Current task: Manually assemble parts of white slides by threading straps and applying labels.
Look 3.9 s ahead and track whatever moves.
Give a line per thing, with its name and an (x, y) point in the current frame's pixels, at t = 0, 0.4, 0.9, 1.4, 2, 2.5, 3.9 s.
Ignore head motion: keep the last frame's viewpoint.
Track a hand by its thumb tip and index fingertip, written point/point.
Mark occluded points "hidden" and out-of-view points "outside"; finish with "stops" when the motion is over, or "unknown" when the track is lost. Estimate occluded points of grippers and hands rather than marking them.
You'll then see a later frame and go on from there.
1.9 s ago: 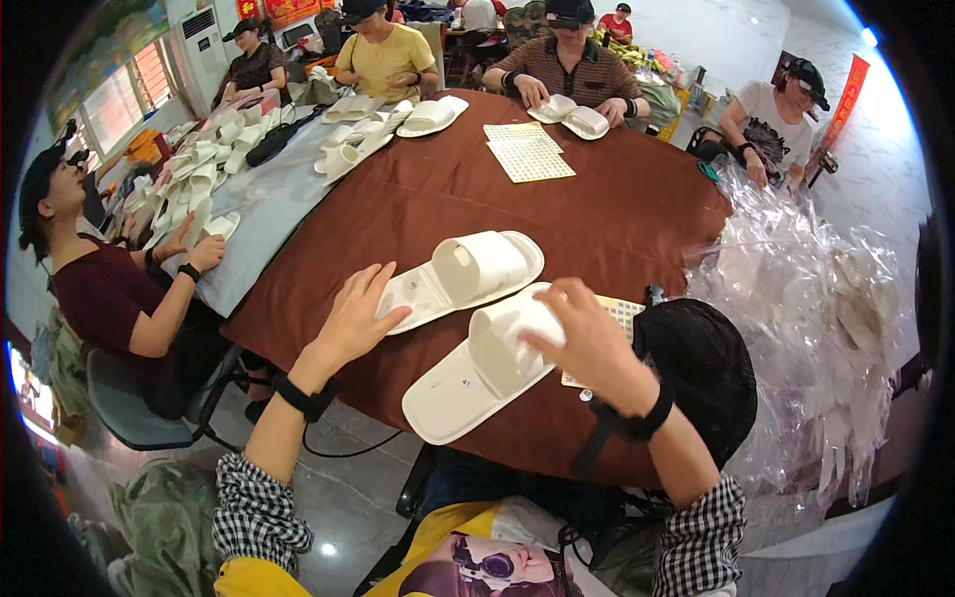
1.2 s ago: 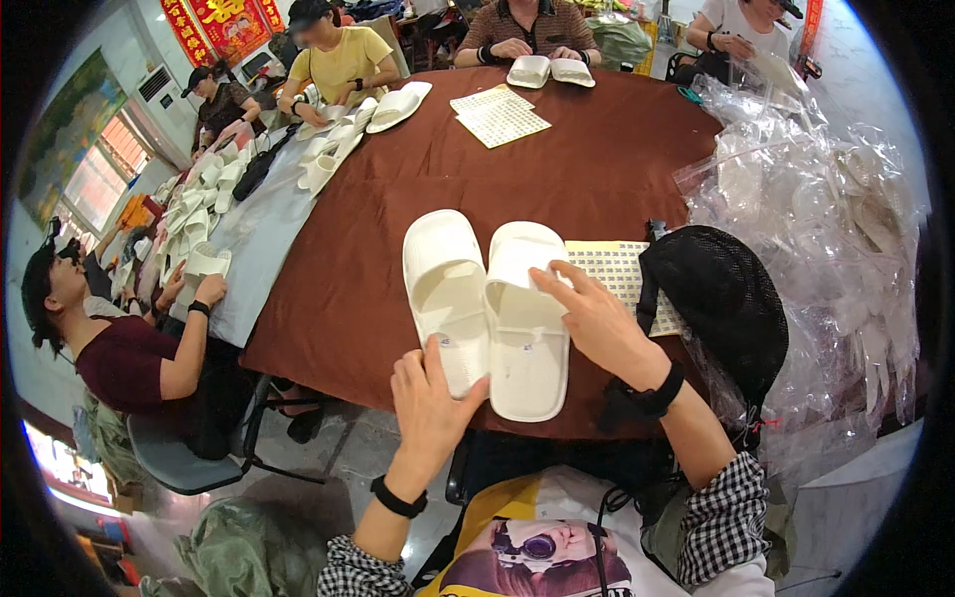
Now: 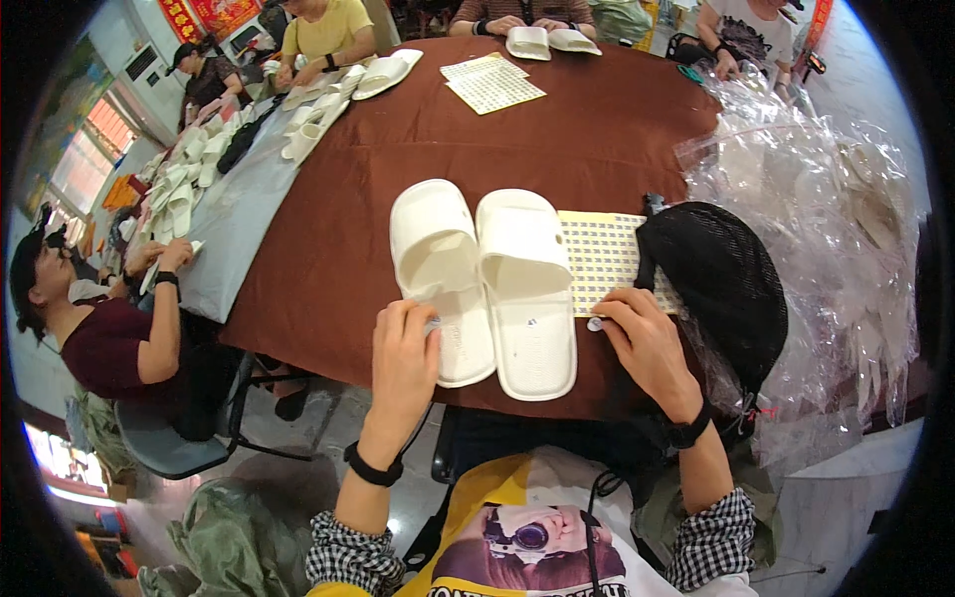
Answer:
small round size sticker: (433, 322) (426, 314) (596, 321) hidden hidden hidden (593, 323)
left hand: (433, 334)/(430, 310) (426, 320)/(420, 313) (585, 328)/(583, 318) (588, 329)/(589, 318) (578, 362)/(588, 328) (581, 370)/(592, 332) (607, 215)/(602, 217)
right hand: (607, 325)/(604, 312) (604, 327)/(600, 313) (608, 320)/(605, 313) (609, 320)/(607, 314) (640, 281)/(630, 269) (620, 223)/(614, 214) (627, 213)/(622, 211)

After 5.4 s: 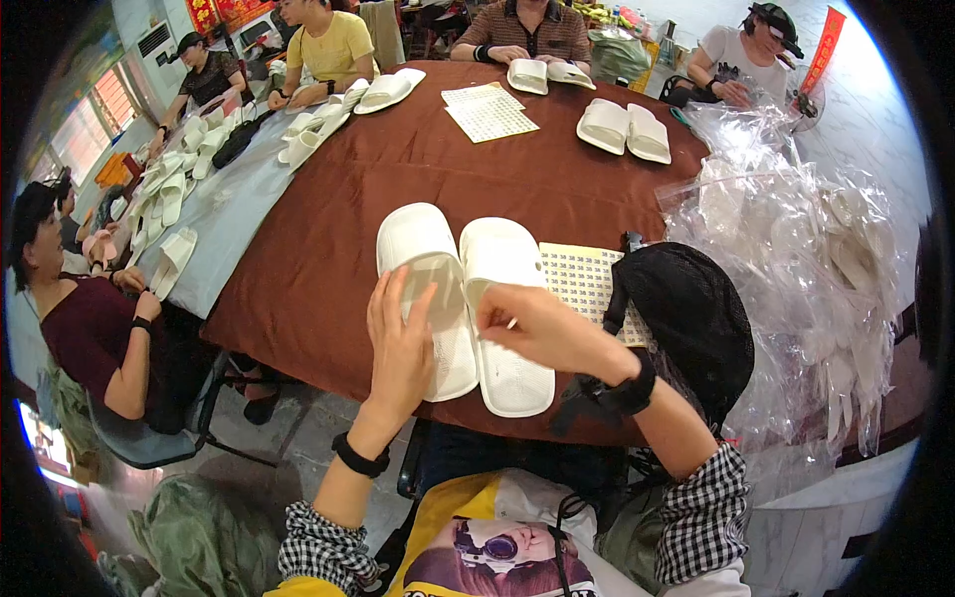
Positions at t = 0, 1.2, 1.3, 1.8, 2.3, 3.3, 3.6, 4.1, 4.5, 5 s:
white slide sandal: (427, 296) (426, 288) (428, 287) (429, 293) (429, 294) (420, 281) (426, 279) (425, 277) (421, 271) (420, 269)
small round size sticker: (479, 334) (415, 302) hidden hidden hidden hidden hidden hidden hidden hidden
left hand: (422, 328)/(431, 287) (411, 333)/(410, 294) (414, 334)/(411, 295) (431, 346)/(433, 331) (429, 349)/(431, 332) (408, 341)/(409, 322) (404, 333)/(406, 312) (399, 337)/(400, 309) stops
right hand: (487, 333)/(487, 323) (444, 314)/(440, 306) (445, 312)/(445, 305) (455, 319)/(450, 308) (468, 349)/(448, 324) (446, 369)/(439, 340) (440, 362)/(440, 333) (435, 357)/(439, 340) (429, 361)/(428, 335) (427, 354)/(427, 334)

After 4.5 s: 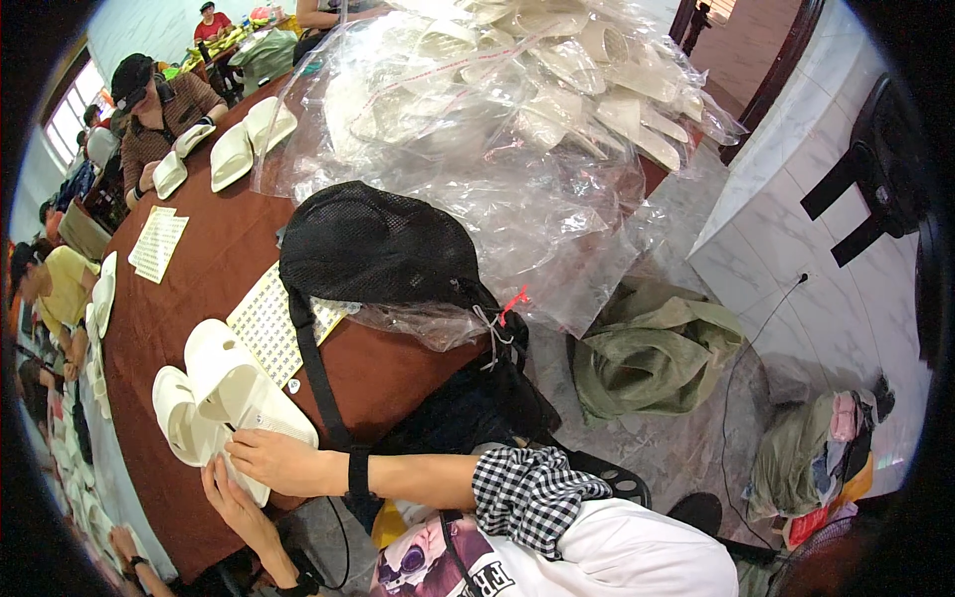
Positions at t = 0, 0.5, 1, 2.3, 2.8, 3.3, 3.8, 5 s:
white slide sandal: (195, 425) (195, 423) (199, 429) (215, 444) (219, 447) (224, 457) (228, 462) (184, 481)
white slide sandal: (246, 388) (246, 388) (246, 388) (262, 405) (254, 383) (242, 360) (237, 407) (168, 422)
left hand: (227, 481)/(217, 460) (230, 476)/(216, 454) (256, 479)/(228, 457) (231, 485)/(215, 471) (196, 426)/(171, 395) (253, 483)/(190, 473) (268, 478)/(189, 467) (207, 472)/(192, 444)
right hand: (258, 475)/(240, 459) (253, 472)/(241, 458) (279, 473)/(248, 454) (249, 396)/(216, 367) (220, 335)/(209, 315) (237, 311)/(227, 275) (238, 393)/(228, 365) (251, 382)/(245, 384)

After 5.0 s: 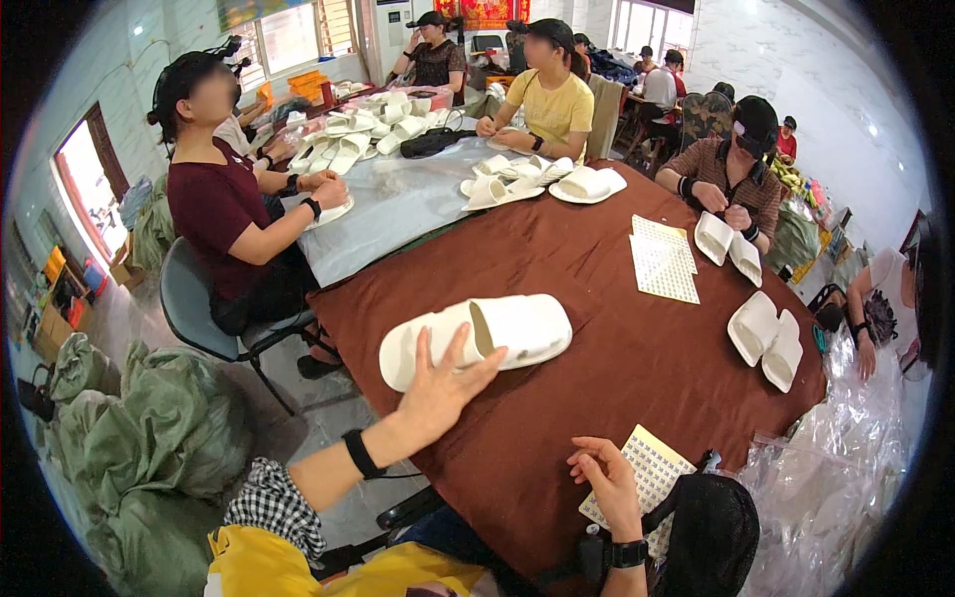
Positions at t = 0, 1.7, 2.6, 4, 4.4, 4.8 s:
right hand: (583, 455)/(576, 442) outside (617, 592)/(626, 585) outside outside outside

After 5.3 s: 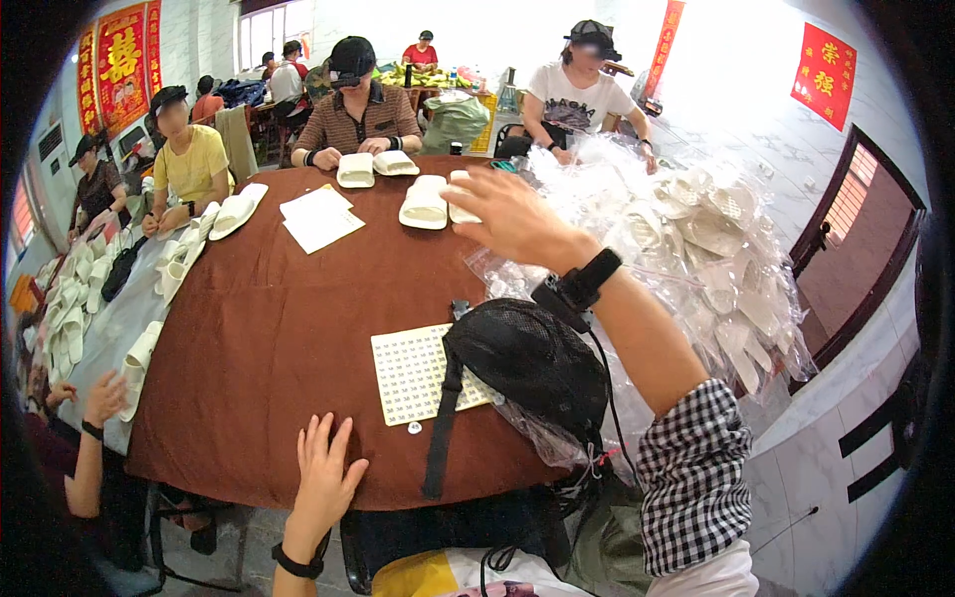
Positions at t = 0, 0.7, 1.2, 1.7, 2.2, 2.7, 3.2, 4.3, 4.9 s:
white slide sandal: (464, 197) (464, 197) (466, 199) (401, 169) (259, 304) (284, 363) (284, 363) (284, 363) (292, 414)
white slide sandal: (424, 201) (424, 201) (424, 201) (377, 215) (270, 434) (317, 446) (316, 457) (378, 430) (396, 435)
left hand: (362, 464)/(351, 425) (375, 443)/(366, 412) (369, 446)/(361, 417) (372, 447)/(361, 415) (274, 467)/(233, 430) (312, 483)/(290, 443) (289, 439)/(268, 377) (345, 406)/(346, 418) (335, 422)/(317, 420)
right hand: (461, 224)/(453, 198) (491, 236)/(488, 236) (476, 217)/(474, 216) (435, 193)/(419, 195) (338, 248)/(322, 264) (355, 340)/(346, 329) (438, 320)/(431, 314) (441, 321)/(440, 320) (440, 318)/(440, 320)

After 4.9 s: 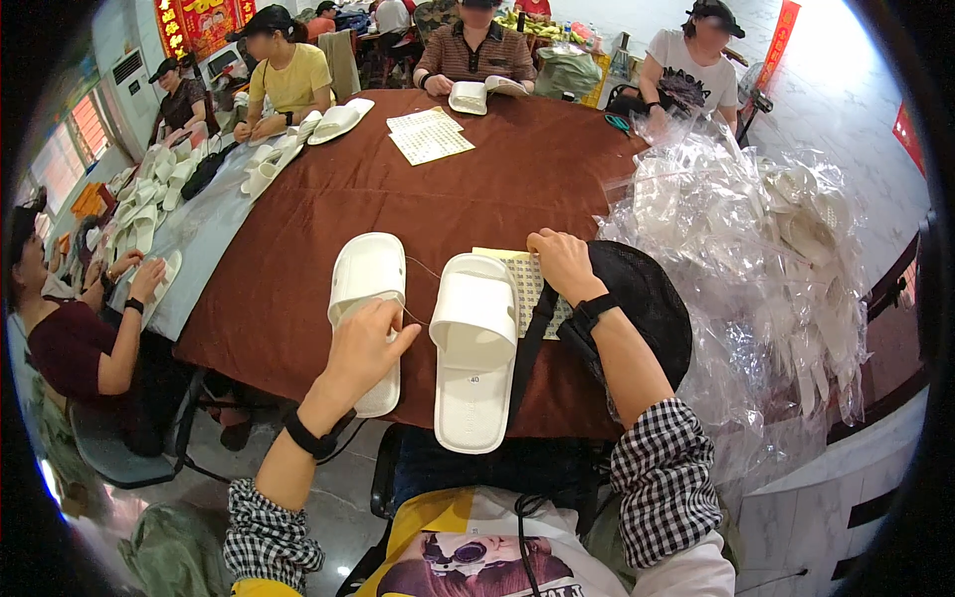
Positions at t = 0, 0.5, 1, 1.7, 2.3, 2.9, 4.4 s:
white slide sandal: (367, 316) (366, 316) (397, 338) stops
left hand: (413, 330)/(394, 324) (376, 359)/(354, 325) (418, 392)/(393, 360) (418, 393)/(394, 361) (420, 392)/(394, 362) (420, 392)/(394, 361) (462, 411)/(458, 403)
right hand: (538, 250)/(537, 252) (539, 247)/(538, 250) (540, 247)/(539, 250) (542, 245)/(541, 247) (542, 246)/(542, 248) (545, 244)/(546, 243) (504, 365)/(507, 360)

